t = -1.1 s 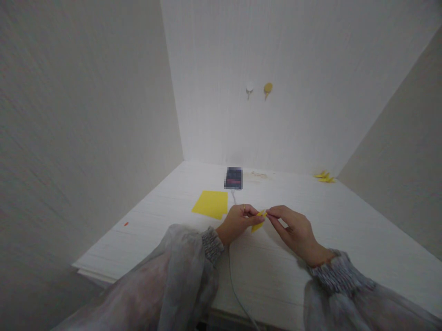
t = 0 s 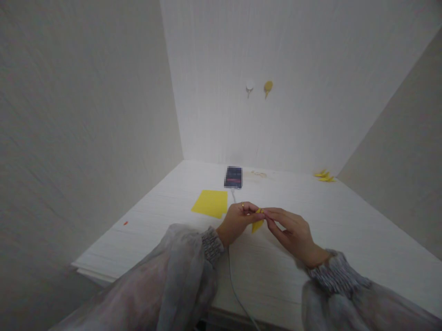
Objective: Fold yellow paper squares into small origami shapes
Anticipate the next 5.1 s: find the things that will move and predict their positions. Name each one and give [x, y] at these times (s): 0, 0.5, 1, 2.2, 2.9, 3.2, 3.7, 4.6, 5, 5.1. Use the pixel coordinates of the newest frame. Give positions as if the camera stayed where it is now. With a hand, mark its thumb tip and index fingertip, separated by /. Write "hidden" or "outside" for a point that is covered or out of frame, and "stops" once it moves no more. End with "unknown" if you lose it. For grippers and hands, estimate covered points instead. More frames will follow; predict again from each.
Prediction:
right hand: [269, 221]/[261, 215] [267, 215]/[265, 215] [267, 214]/[263, 213] [268, 216]/[263, 212] [268, 214]/[265, 216] [268, 213]/[266, 216] [268, 213]/[266, 216] [271, 211]/[266, 214] [268, 213]/[267, 220] [268, 214]/[267, 220]

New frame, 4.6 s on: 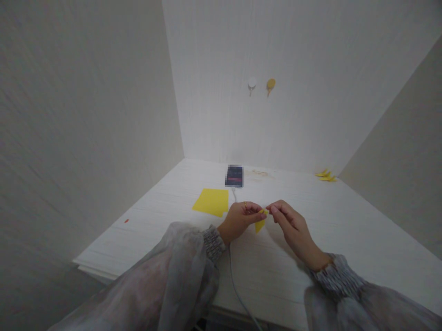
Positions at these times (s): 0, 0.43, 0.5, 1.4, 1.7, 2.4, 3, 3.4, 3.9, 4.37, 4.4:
yellow origami crane: [261, 221] [261, 222] [261, 222] [260, 223] [260, 224] [267, 213] [265, 217] [263, 225] [263, 230] stops
left hand: [267, 216]/[265, 214] [267, 217]/[263, 215] [267, 217]/[263, 215] [267, 218]/[264, 218] [267, 219]/[264, 219] [266, 212]/[261, 218] [264, 213]/[261, 222] [264, 220]/[259, 227] [262, 223]/[256, 232] stops
right hand: [272, 210]/[267, 213] [269, 212]/[268, 219] [269, 213]/[268, 219] [267, 215]/[268, 219] [268, 216]/[269, 221] [275, 214]/[279, 221] [278, 208]/[264, 215] [265, 221]/[264, 233] [265, 223]/[265, 237] stops

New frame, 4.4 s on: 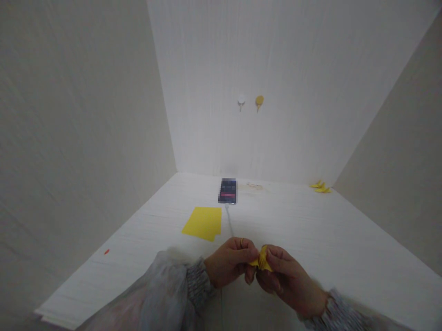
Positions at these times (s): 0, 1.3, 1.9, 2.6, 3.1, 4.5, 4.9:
yellow origami crane: [262, 260] [262, 264] [261, 258] [259, 236] [258, 256] [258, 260] [257, 262]
left hand: [257, 250]/[254, 260] [253, 252]/[253, 262] [257, 250]/[254, 256] [254, 236]/[252, 245] [255, 235]/[261, 247] [263, 258]/[261, 259] [264, 259]/[259, 257]
right hand: [267, 253]/[268, 269] [268, 255]/[268, 273] [263, 250]/[267, 266] [270, 231]/[268, 248] [264, 239]/[271, 254] [267, 249]/[258, 243] [266, 248]/[258, 246]

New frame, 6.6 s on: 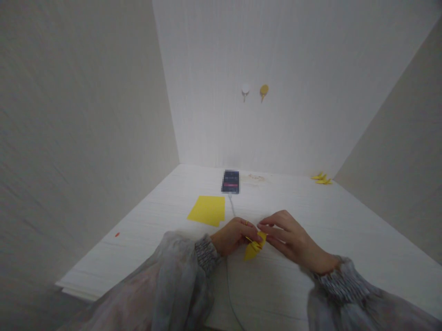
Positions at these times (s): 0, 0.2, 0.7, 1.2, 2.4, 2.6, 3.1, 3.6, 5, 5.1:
yellow origami crane: [256, 246] [256, 245] [255, 227] [256, 221] [259, 228] [263, 227] [263, 228] [263, 239] [261, 236] [261, 236]
left hand: [262, 240]/[260, 239] [263, 238]/[261, 238] [258, 221]/[255, 225] [255, 214]/[253, 219] [254, 216]/[252, 210] [255, 215]/[260, 216] [261, 227]/[261, 218] [265, 246]/[268, 238] [265, 237]/[264, 229] [265, 239]/[264, 230]
right hand: [268, 238]/[257, 227] [267, 236]/[257, 231] [268, 226]/[261, 216] [259, 227]/[257, 231] [264, 232]/[264, 239] [269, 230]/[269, 237] [270, 218]/[276, 231] [267, 227]/[271, 236] [270, 228]/[261, 220] [270, 228]/[260, 222]

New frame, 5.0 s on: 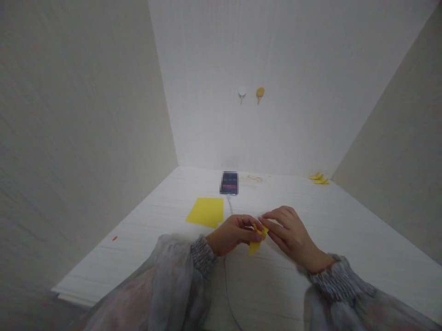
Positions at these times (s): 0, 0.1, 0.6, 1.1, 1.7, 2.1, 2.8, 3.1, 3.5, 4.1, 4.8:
yellow origami crane: [258, 237] [259, 238] [259, 236] [259, 235] [258, 234] [260, 235] [258, 234] [260, 229] [262, 227] stops
left hand: [262, 239]/[262, 230] [263, 241]/[262, 231] [263, 240]/[261, 230] [262, 239]/[260, 230] [261, 238]/[259, 229] [262, 239]/[261, 230] [263, 239]/[258, 224] [256, 218]/[254, 223] [258, 221]/[253, 229] [256, 220]/[254, 228] [252, 216]/[248, 225]
right hand: [268, 229]/[258, 222] [267, 230]/[258, 224] [266, 228]/[257, 223] [267, 226]/[260, 225] [270, 223]/[264, 213] [269, 224]/[267, 229] [264, 221]/[261, 229] [267, 218]/[268, 227] [266, 219]/[267, 230] stops

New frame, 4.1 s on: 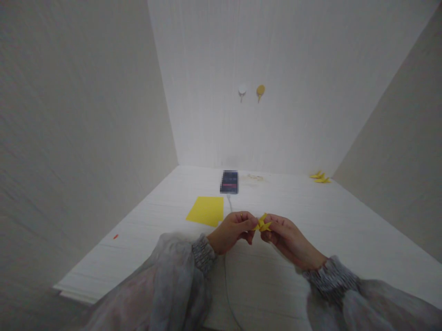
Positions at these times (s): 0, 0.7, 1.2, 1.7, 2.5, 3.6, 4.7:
yellow origami crane: [262, 224] [262, 223] [263, 221] [262, 215] [260, 249] [258, 218] [281, 201]
left hand: [257, 219]/[254, 227] [252, 214]/[249, 224] [250, 214]/[246, 223] [248, 211]/[243, 219] [262, 227]/[262, 232] [252, 214]/[251, 218] [254, 212]/[258, 217]
right hand: [266, 220]/[267, 229] [266, 220]/[264, 226] [269, 219]/[266, 224] [274, 213]/[278, 227] [265, 230]/[273, 240] [268, 213]/[268, 205] [291, 204]/[292, 207]

